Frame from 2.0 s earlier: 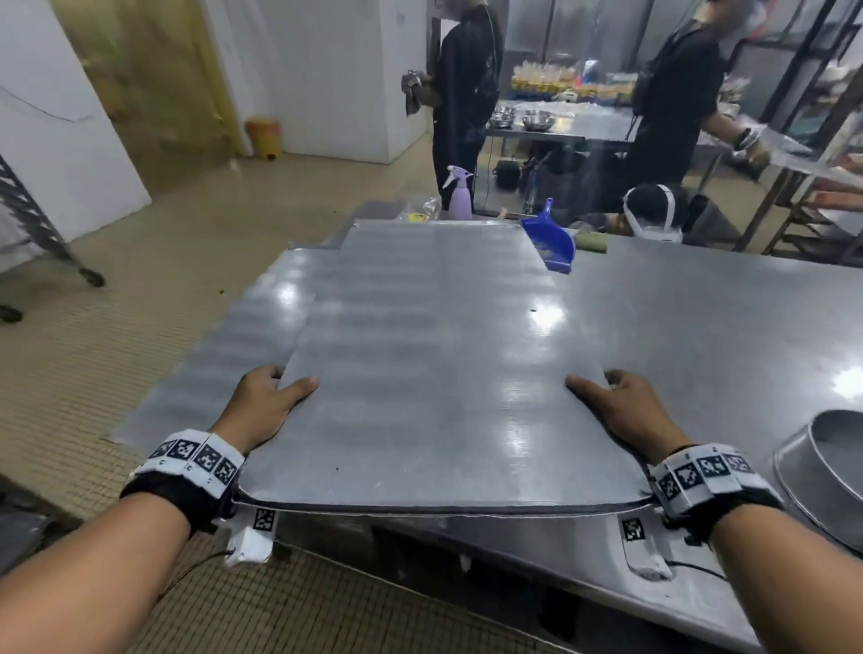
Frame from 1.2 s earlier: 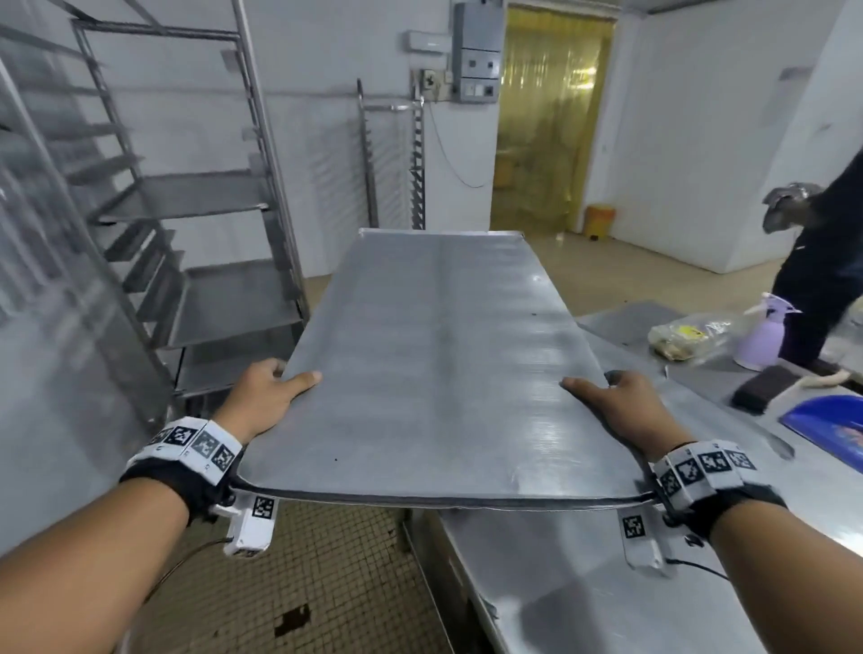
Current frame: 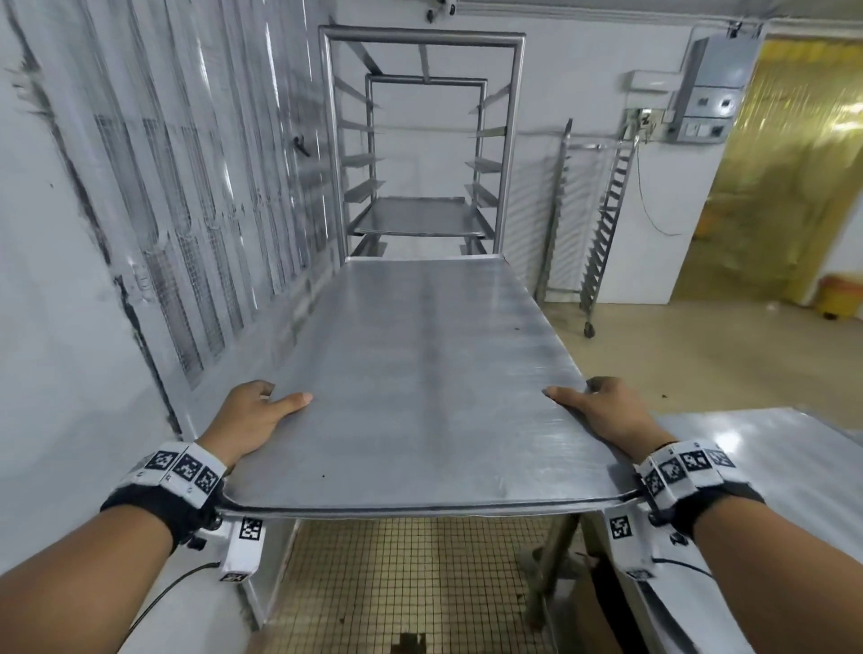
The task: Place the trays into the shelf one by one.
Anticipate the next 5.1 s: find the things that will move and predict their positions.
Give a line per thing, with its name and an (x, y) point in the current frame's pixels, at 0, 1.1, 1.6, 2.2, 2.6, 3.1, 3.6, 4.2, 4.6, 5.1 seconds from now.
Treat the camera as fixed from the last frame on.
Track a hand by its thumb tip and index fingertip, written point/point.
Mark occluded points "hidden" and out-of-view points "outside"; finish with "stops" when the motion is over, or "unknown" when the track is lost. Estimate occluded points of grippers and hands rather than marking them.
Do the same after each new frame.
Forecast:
flat metal baking tray: (429, 364) (426, 295) (426, 286) (417, 271) (418, 261) (418, 257) (419, 245) stops
left hand: (312, 394)/(290, 409) (356, 314)/(330, 333) (362, 308)/(355, 313) (365, 285)/(362, 286) (369, 272)/(366, 277) (371, 267)/(365, 270) (389, 278)/(379, 275) (389, 287)/(383, 289) (390, 286)/(386, 285) (394, 268)/(390, 270)
right hand: (549, 390)/(577, 411) (496, 313)/(518, 326) (486, 305)/(497, 315) (471, 286)/(480, 295) (469, 273)/(478, 283) (468, 268)/(476, 273) (442, 260)/(461, 280) (454, 288)/(457, 289) (453, 287)/(457, 285) (451, 270)/(453, 267)

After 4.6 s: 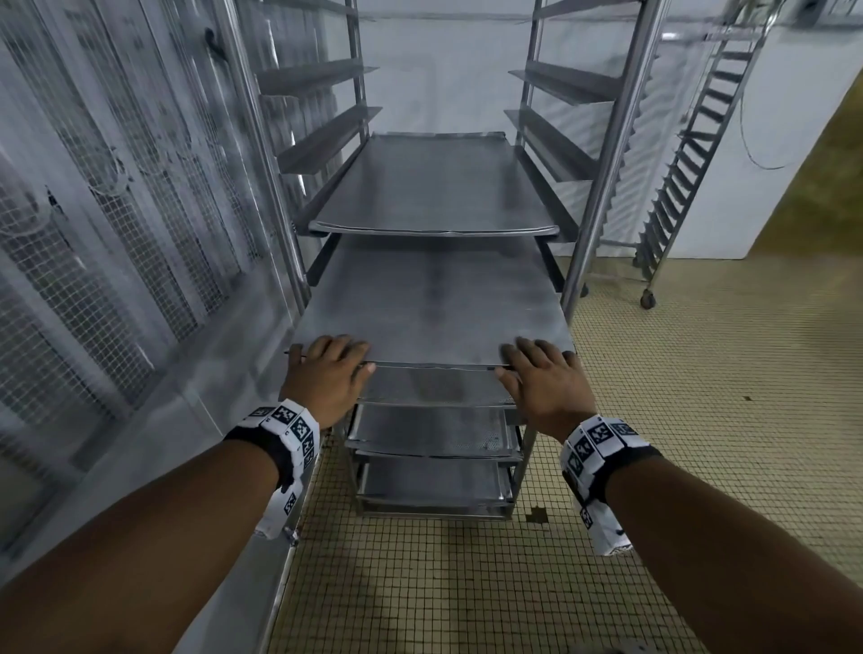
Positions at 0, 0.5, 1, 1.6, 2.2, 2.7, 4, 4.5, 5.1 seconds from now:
flat metal baking tray: (437, 279) (431, 259) (429, 258) (426, 263) hidden hidden hidden hidden hidden
left hand: (369, 365)/(364, 348) (381, 308)/(377, 300) (383, 284)/(379, 277) (455, 337)/(452, 305) (792, 643)/(781, 610) outside outside outside outside
right hand: (500, 370)/(505, 352) (492, 310)/(494, 297) (484, 285)/(487, 271) (510, 347)/(518, 338) outside outside unknown

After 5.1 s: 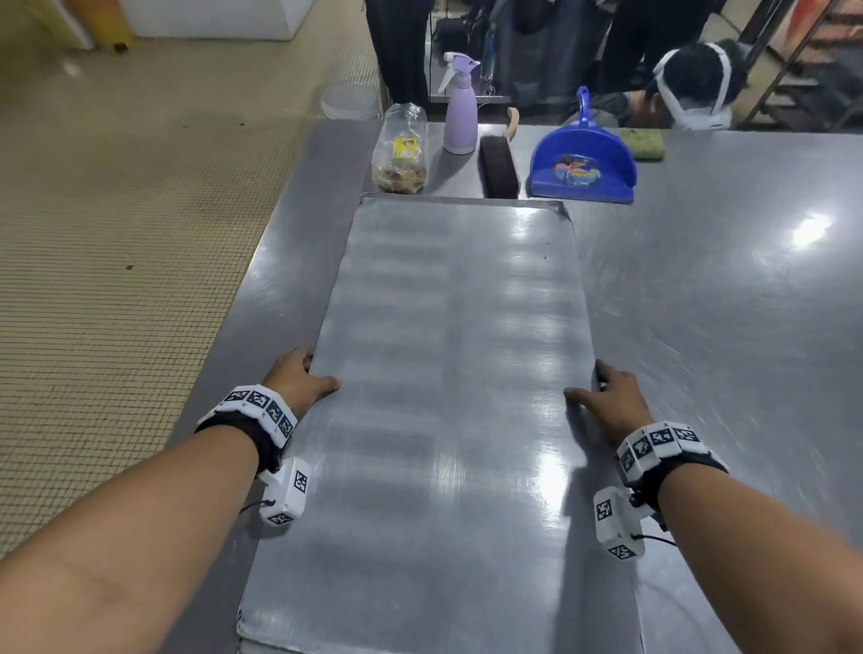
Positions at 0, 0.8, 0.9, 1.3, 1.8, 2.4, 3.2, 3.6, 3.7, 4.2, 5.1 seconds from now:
striped metal baking tray stack: (452, 391) (461, 425) (461, 425) (450, 441) (448, 545) outside outside outside outside (544, 562) outside
left hand: (339, 384)/(327, 364) (309, 463)/(303, 456) (306, 472)/(299, 464) (312, 552)/(277, 499) outside/(243, 599) outside outside outside/(240, 646) outside/(258, 621) (371, 628)/(351, 614) outside
right hand: (564, 393)/(577, 375) (581, 430)/(601, 434) (583, 448)/(601, 446) (586, 546)/(615, 522) outside/(673, 643) outside outside outside outside (712, 534)/(702, 513) (441, 577)/(471, 532)

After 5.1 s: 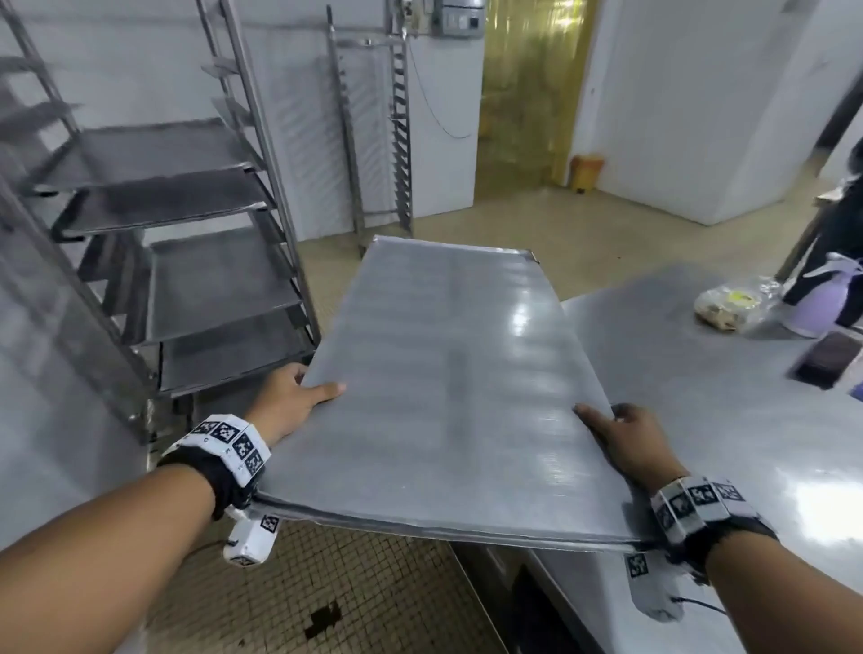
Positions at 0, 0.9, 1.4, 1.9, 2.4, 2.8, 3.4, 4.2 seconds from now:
striped metal baking tray stack: (456, 371) (243, 439) (178, 375) (144, 322) (177, 290) (191, 282) (187, 265) (185, 256)
left hand: (345, 386)/(330, 385) (60, 562)/(31, 567) (40, 451)/(17, 466) (34, 383)/(5, 389) (93, 344)/(74, 347) (115, 331)/(109, 331) (115, 300)/(110, 305) (116, 281)/(112, 287)
right hand: (574, 403)/(595, 432) (394, 398)/(426, 404) (319, 350)/(361, 360) (277, 317)/(313, 330) (278, 294)/(300, 302) (278, 284)/(297, 293) (263, 262)/(283, 269) (251, 245)/(273, 251)

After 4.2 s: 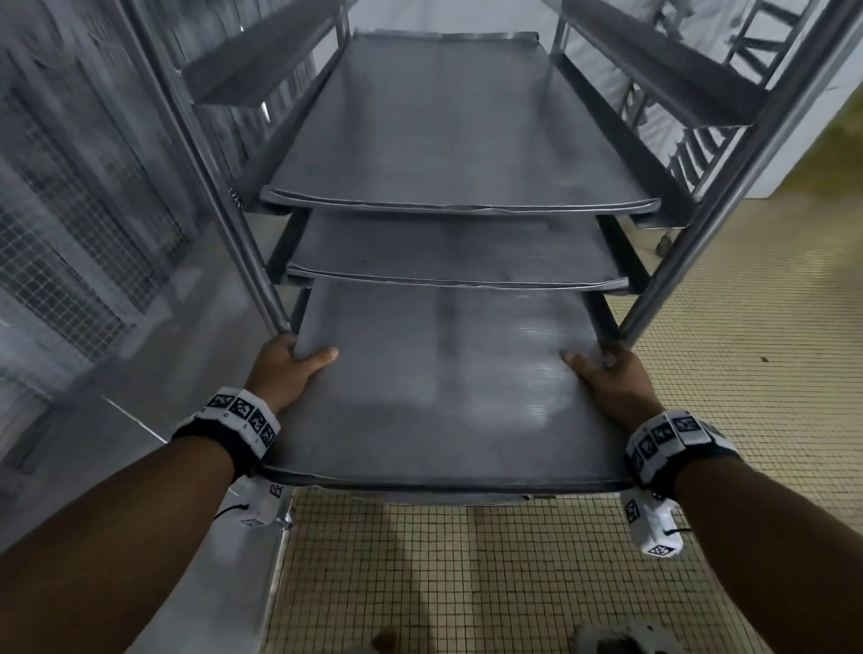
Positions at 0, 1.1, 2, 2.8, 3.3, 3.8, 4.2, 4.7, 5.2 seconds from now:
striped metal baking tray stack: (448, 344) (451, 362) (456, 353) (448, 318) (450, 315) (440, 306) stops
tall steel tray rack: (452, 202) (452, 202) (452, 202) (452, 202) (452, 202) (452, 202) (472, 141) (488, 49) (503, 44)
left hand: (335, 350)/(327, 352) (377, 463)/(355, 416) (409, 479)/(396, 430) (409, 380)/(397, 353) (409, 347)/(399, 325) (332, 337)/(314, 340) (207, 129)/(187, 153) outside outside
right hand: (562, 351)/(585, 356) (547, 446)/(558, 423) (504, 466)/(507, 420) (493, 376)/(498, 343) (487, 344)/(492, 317) (574, 332)/(583, 333) (753, 145)/(756, 179) outside/(838, 43) (845, 5)/(815, 65)

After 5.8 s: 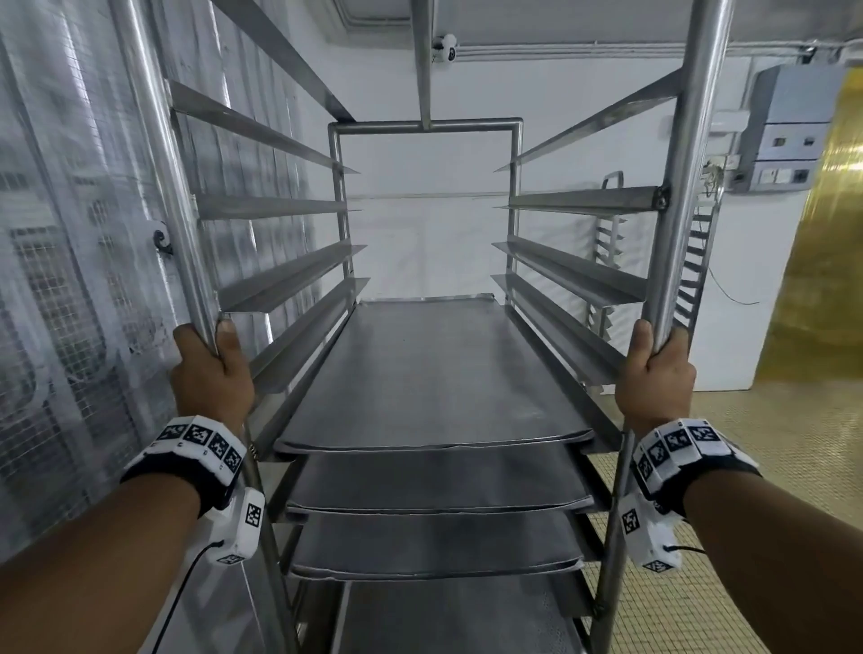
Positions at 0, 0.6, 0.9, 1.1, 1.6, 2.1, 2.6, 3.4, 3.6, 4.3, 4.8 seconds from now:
tall steel tray rack: (431, 364) (442, 331) (463, 320) (477, 314) (475, 304) (462, 295) (447, 286) (429, 276) (430, 271) (427, 262) (421, 259)
left hand: (219, 322)/(206, 339) (293, 284)/(279, 298) (339, 282)/(323, 293) (366, 279)/(347, 289) (373, 272)/(357, 282) (380, 264)/(363, 273) (372, 255)/(356, 261) (359, 246)/(347, 251) (366, 243)/(355, 249) (373, 238)/(365, 244) (370, 235)/(363, 242)
right hand: (650, 323)/(655, 346) (601, 295)/(608, 312) (616, 281)/(622, 298) (622, 274)/(625, 291) (601, 265)/(604, 281) (574, 256)/(578, 268) (545, 254)/(548, 263) (505, 246)/(511, 256) (503, 245)/(507, 254) (488, 239)/(492, 247) (478, 237)/(481, 245)

